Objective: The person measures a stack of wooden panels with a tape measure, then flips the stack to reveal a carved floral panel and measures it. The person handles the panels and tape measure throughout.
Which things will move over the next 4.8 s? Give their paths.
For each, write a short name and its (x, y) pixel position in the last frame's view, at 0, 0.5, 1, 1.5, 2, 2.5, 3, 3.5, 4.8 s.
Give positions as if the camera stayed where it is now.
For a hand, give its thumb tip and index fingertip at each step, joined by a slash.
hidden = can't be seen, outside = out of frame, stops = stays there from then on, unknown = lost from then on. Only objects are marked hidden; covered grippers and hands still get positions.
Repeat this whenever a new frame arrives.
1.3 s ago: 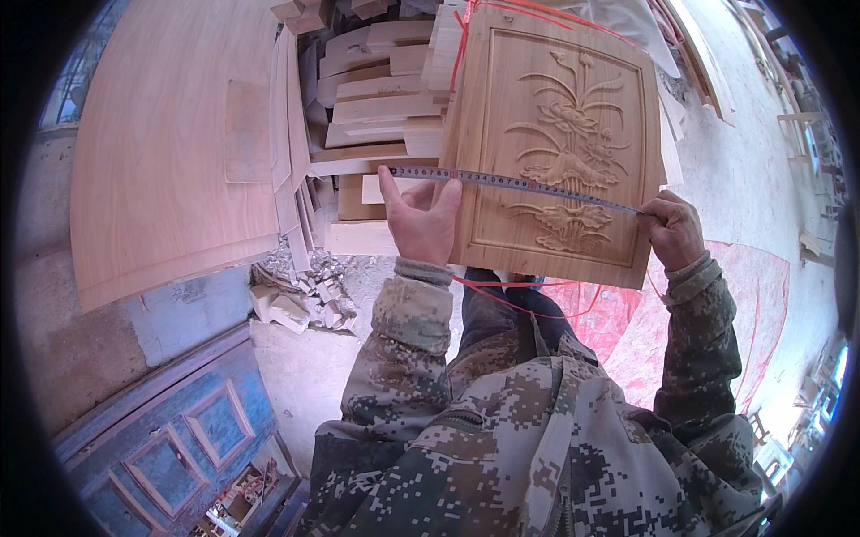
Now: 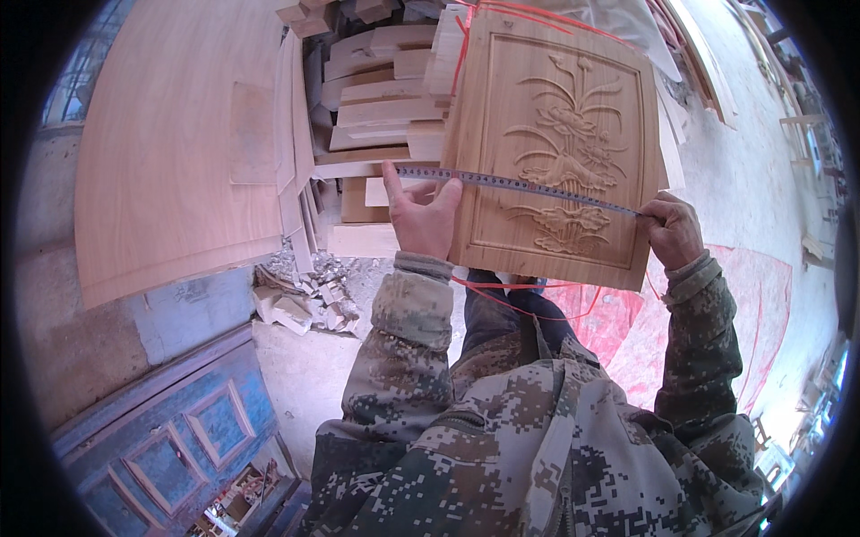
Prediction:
left hand: (454, 183)/(385, 167) (454, 178)/(393, 158) (447, 170)/(395, 155) (453, 171)/(399, 151) (452, 168)/(397, 147) (439, 169)/(385, 147) (428, 170)/(378, 148) (425, 169)/(374, 149) (417, 169)/(370, 147)

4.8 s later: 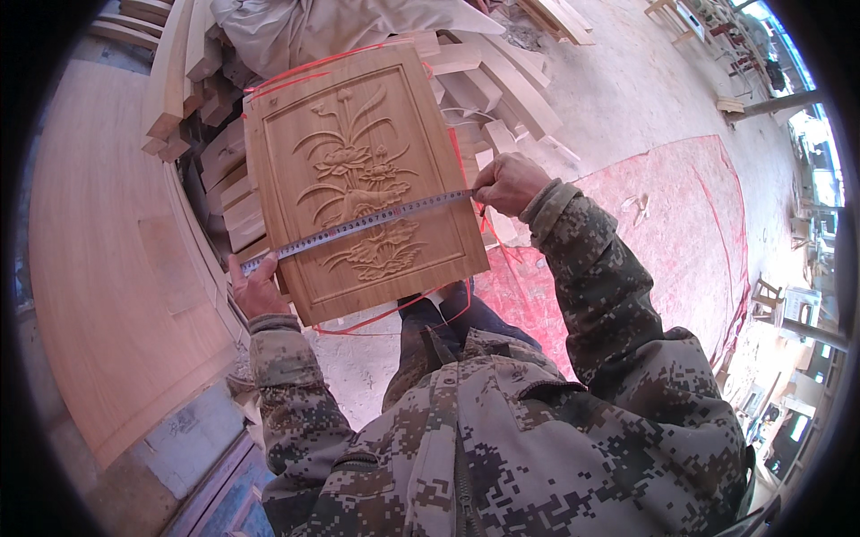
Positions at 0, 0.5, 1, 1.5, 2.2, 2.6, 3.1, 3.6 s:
left hand: (270, 256)/(236, 252) (269, 255)/(235, 252) (270, 254)/(234, 251) (270, 254)/(235, 251) (270, 253)/(235, 250) (271, 255)/(237, 250) (283, 250)/(247, 248) (287, 252)/(257, 250)
right hand: (482, 196)/(476, 194) (479, 197)/(474, 195) (478, 198)/(475, 196) (479, 197)/(475, 195) (475, 194)/(476, 191) (474, 193)/(478, 191) (487, 192)/(492, 201) (496, 196)/(507, 200)

